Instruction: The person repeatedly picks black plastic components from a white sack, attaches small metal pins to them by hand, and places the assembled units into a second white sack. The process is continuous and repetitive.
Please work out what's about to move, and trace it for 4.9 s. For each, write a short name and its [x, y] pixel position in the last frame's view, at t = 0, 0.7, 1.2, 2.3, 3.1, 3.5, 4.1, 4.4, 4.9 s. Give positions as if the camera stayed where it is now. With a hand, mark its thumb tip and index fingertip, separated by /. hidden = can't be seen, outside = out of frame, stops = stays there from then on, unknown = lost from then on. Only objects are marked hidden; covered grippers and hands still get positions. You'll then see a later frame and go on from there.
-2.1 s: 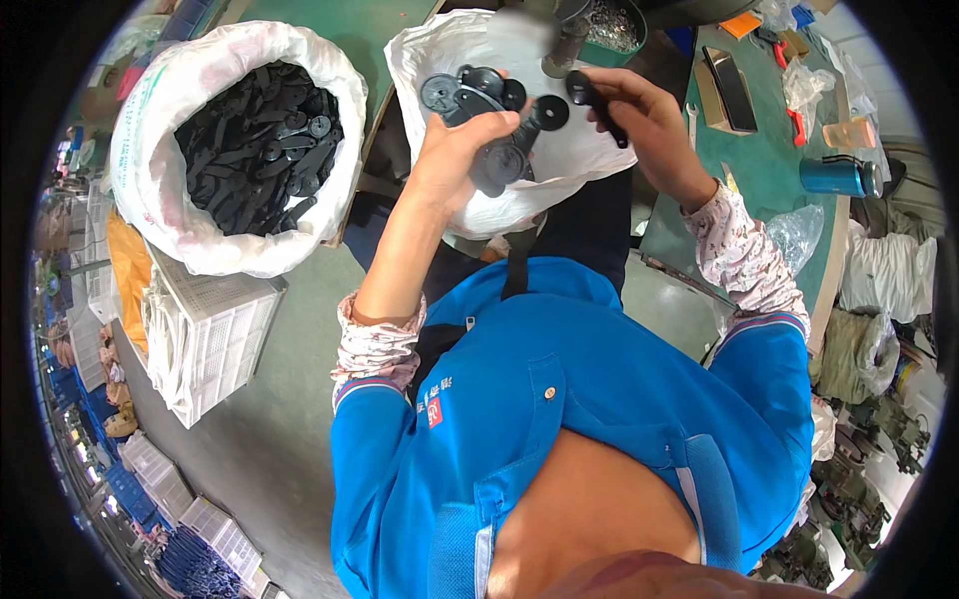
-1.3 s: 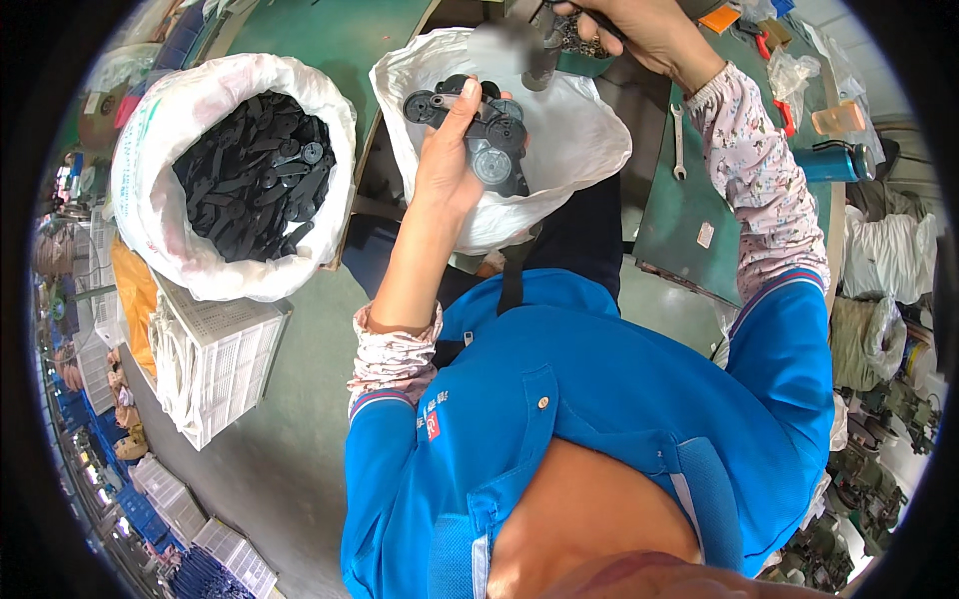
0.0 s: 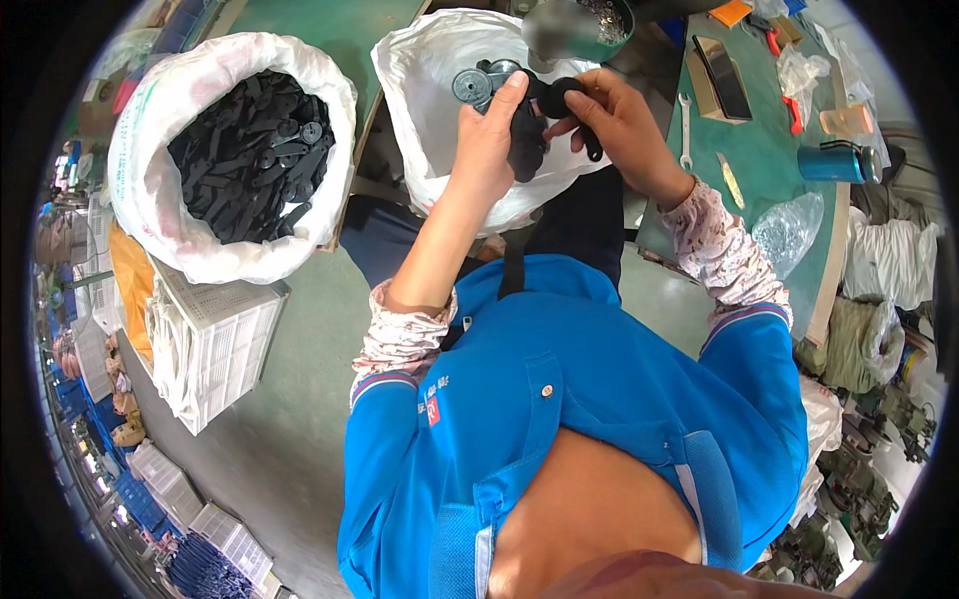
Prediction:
bunch of black plastic components: [505, 105] [490, 100] [502, 97] [525, 104] [507, 93] [511, 86] [487, 91] [514, 105] [527, 138]
black plastic hinge piece: [569, 108] [615, 9] hidden hidden hidden hidden hidden hidden hidden
left hand: [512, 74]/[530, 81] [494, 75]/[497, 68] [501, 69]/[509, 68] [557, 100]/[553, 94] [523, 81]/[520, 74] [563, 105]/[555, 90] [519, 95]/[522, 85] [549, 104]/[560, 99] [528, 93]/[568, 103]
right hand: [568, 97]/[557, 93] outside [569, 144]/[531, 135] outside [571, 188]/[539, 178] [587, 84]/[559, 49] outside [570, 79]/[550, 71] [584, 131]/[548, 96]

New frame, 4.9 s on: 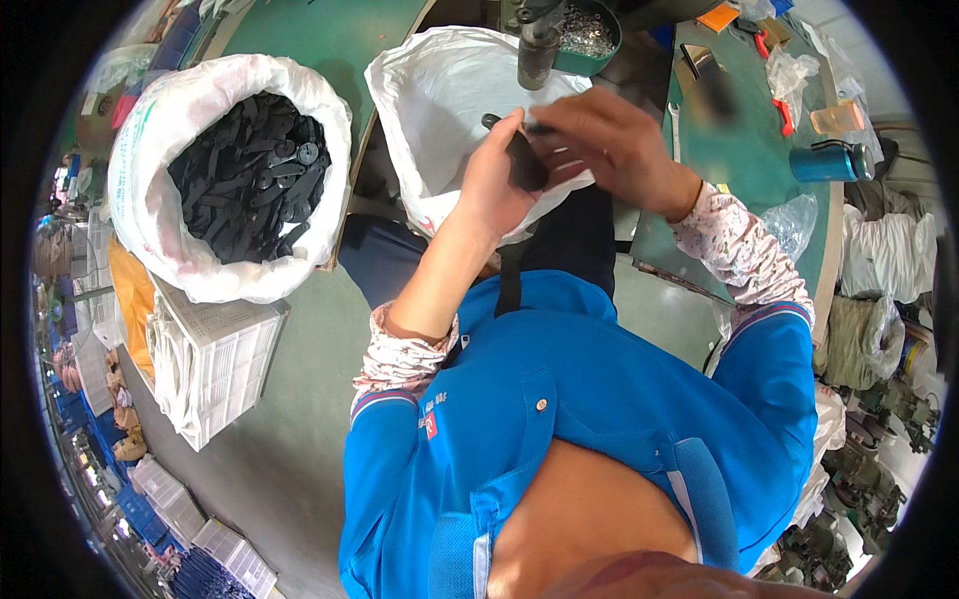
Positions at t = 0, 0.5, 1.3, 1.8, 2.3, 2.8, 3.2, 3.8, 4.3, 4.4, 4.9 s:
bunch of black plastic components: hidden hidden hidden hidden hidden hidden hidden [233, 162] [248, 202] [260, 204] [351, 153]
black plastic arm with round head: hidden hidden [557, 179] [516, 210] [500, 220] [490, 230] [498, 222] [520, 214] [537, 219] [536, 214] [491, 196]
left hand: [518, 110]/[559, 118] [509, 113]/[544, 125] [320, 167]/[274, 121] [309, 186]/[291, 125] [297, 176]/[288, 113] [304, 173]/[295, 125] [304, 183]/[296, 134] [247, 165]/[217, 148] [231, 173]/[234, 168] [241, 175]/[247, 168] [323, 148]/[364, 109]
right hand: [574, 146]/[537, 114] outside [581, 190]/[583, 174] [545, 218]/[546, 203] [529, 226]/[529, 218] [523, 236]/[520, 228] [528, 229]/[518, 221] [530, 235]/[511, 219] [532, 224]/[514, 202] [534, 218]/[513, 195] [501, 206]/[481, 182]

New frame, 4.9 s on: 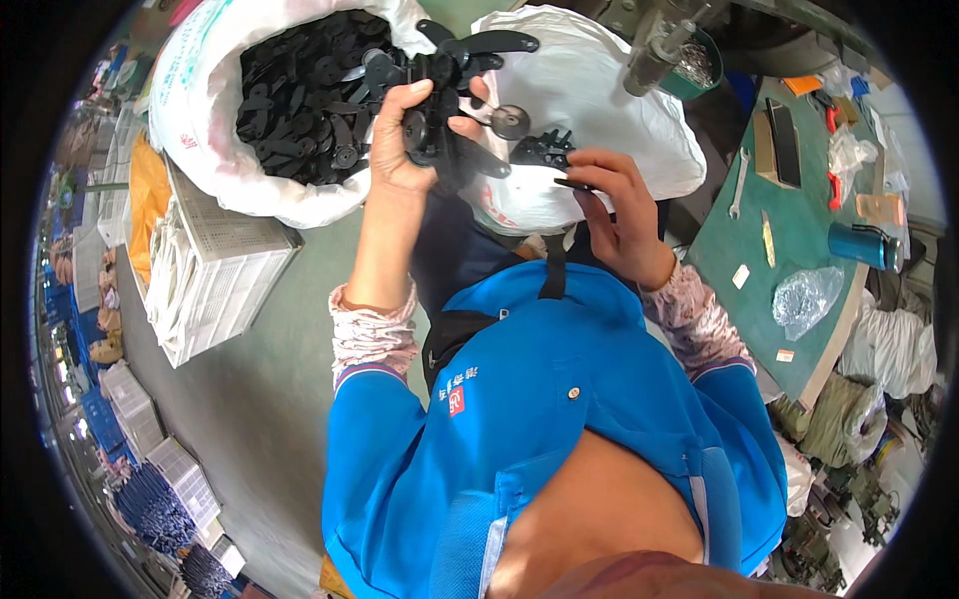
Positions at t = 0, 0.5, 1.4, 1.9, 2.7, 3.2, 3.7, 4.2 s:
bunch of black plastic components: [445, 97] [523, 112] [573, 120] [558, 122] [566, 125] [578, 122] [608, 145] [637, 217]
black plastic arm with round head: [575, 183] [604, 183] [645, 137] [670, 129] [738, 73] [707, 52] hidden hidden
left hand: [420, 83]/[469, 59] [499, 95]/[534, 75] [596, 138]/[599, 103] [584, 126]/[580, 86] [585, 124]/[583, 92] [601, 131]/[588, 67] [623, 170]/[631, 85] [615, 213]/[698, 220]
right hand: [579, 195]/[573, 167] [648, 223]/[630, 198] [654, 123]/[640, 102] [680, 133]/[669, 107] [744, 16]/[724, 0] [693, 1]/outside [663, 139]/[636, 134] [712, 128]/[627, 80]

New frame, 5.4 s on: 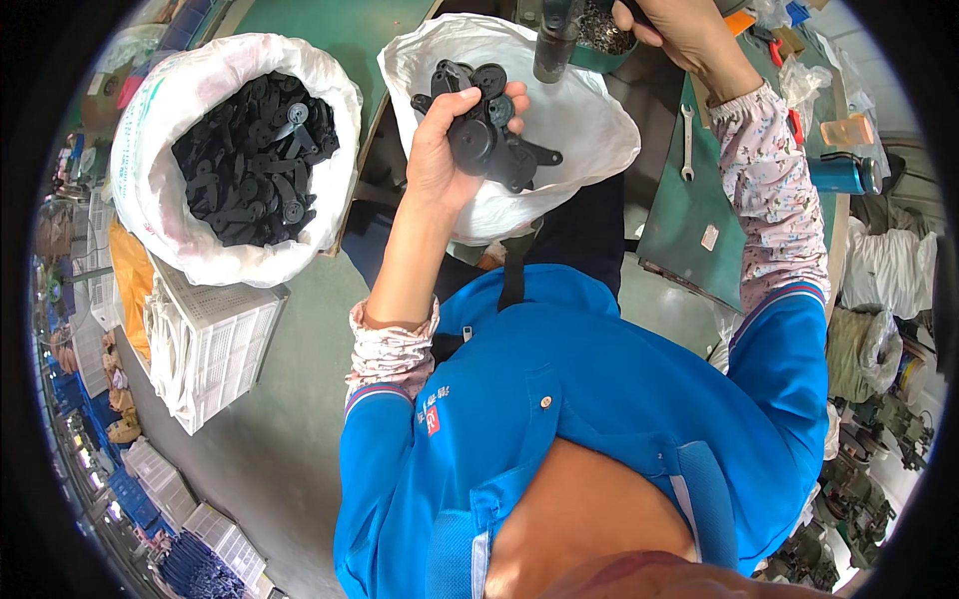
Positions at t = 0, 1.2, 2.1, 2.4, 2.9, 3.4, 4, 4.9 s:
bunch of black plastic components: [479, 127] [453, 112] [483, 121] [472, 113] [488, 114] [512, 116] [495, 116] [515, 154]
black plastic hinge piece: hidden [557, 143] [597, 16] outside hidden hidden hidden hidden
left hand: [466, 92]/[500, 75] [434, 83]/[453, 63] [469, 91]/[485, 78] [448, 79]/[476, 68] [475, 84]/[501, 79] [541, 114]/[538, 102] [484, 89]/[509, 87] [513, 107]/[536, 118]
right hand: outside [566, 145]/[537, 133] [621, 20]/outside outside [542, 158]/[534, 120] [590, 109]/[570, 96] outside [569, 182]/[531, 166]

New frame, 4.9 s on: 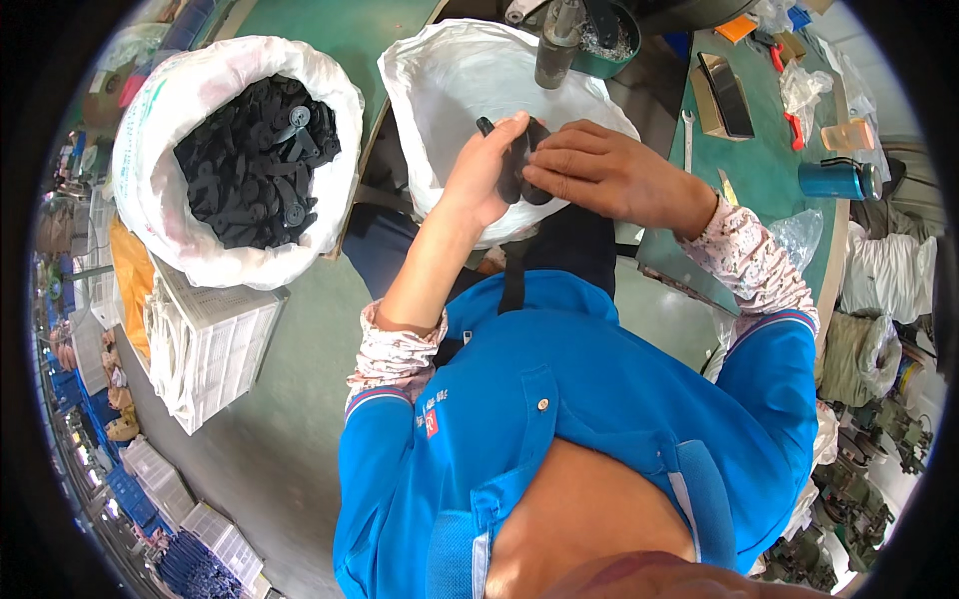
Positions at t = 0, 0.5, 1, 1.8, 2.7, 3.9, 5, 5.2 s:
left hand: [516, 111]/[538, 121] [523, 115]/[534, 129] [535, 135]/[544, 128] [521, 112]/[523, 91] [511, 112]/[532, 100] [344, 108]/[292, 69] [325, 114]/[305, 95] [321, 113]/[309, 91]
right hand: [571, 186]/[533, 169] [596, 168]/[550, 153] outside [550, 142]/[539, 146] [615, 28]/[602, 3] [570, 150]/[563, 111] [533, 232]/[520, 214] [532, 236]/[522, 219]

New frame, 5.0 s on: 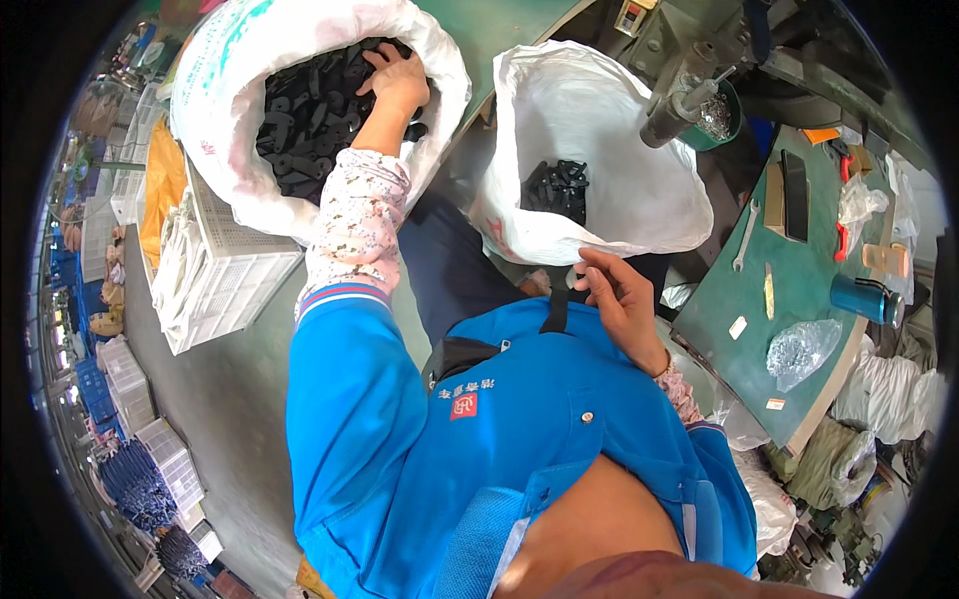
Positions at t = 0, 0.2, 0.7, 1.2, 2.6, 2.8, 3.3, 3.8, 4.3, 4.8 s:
bunch of black plastic components: hidden hidden hidden [330, 72] [519, 105] [537, 104] [581, 142] [609, 198] [578, 144] [591, 148]
black plastic hinge piece: hidden hidden hidden hidden [595, 157] [674, 152] [713, 73] hidden hidden hidden
black plastic hinge piece: hidden hidden hidden hidden hidden hidden hidden hidden [649, 196] [677, 169]
left hand: [414, 88]/[399, 62] [411, 86]/[405, 60] [394, 125]/[407, 81] [356, 75]/[341, 65] [473, 105]/[500, 80] [495, 104]/[517, 79] [560, 145]/[590, 118] [596, 204]/[616, 184] [557, 143]/[584, 118] [577, 149]/[594, 117]
right hand: [590, 274]/[583, 252] [588, 277]/[582, 258] [580, 275]/[573, 256] [584, 275]/[578, 256] [608, 162]/[600, 133] [696, 169]/[697, 141] [737, 45]/[718, 42] [656, 169]/[646, 157] [660, 191]/[639, 169] [685, 170]/[678, 139]

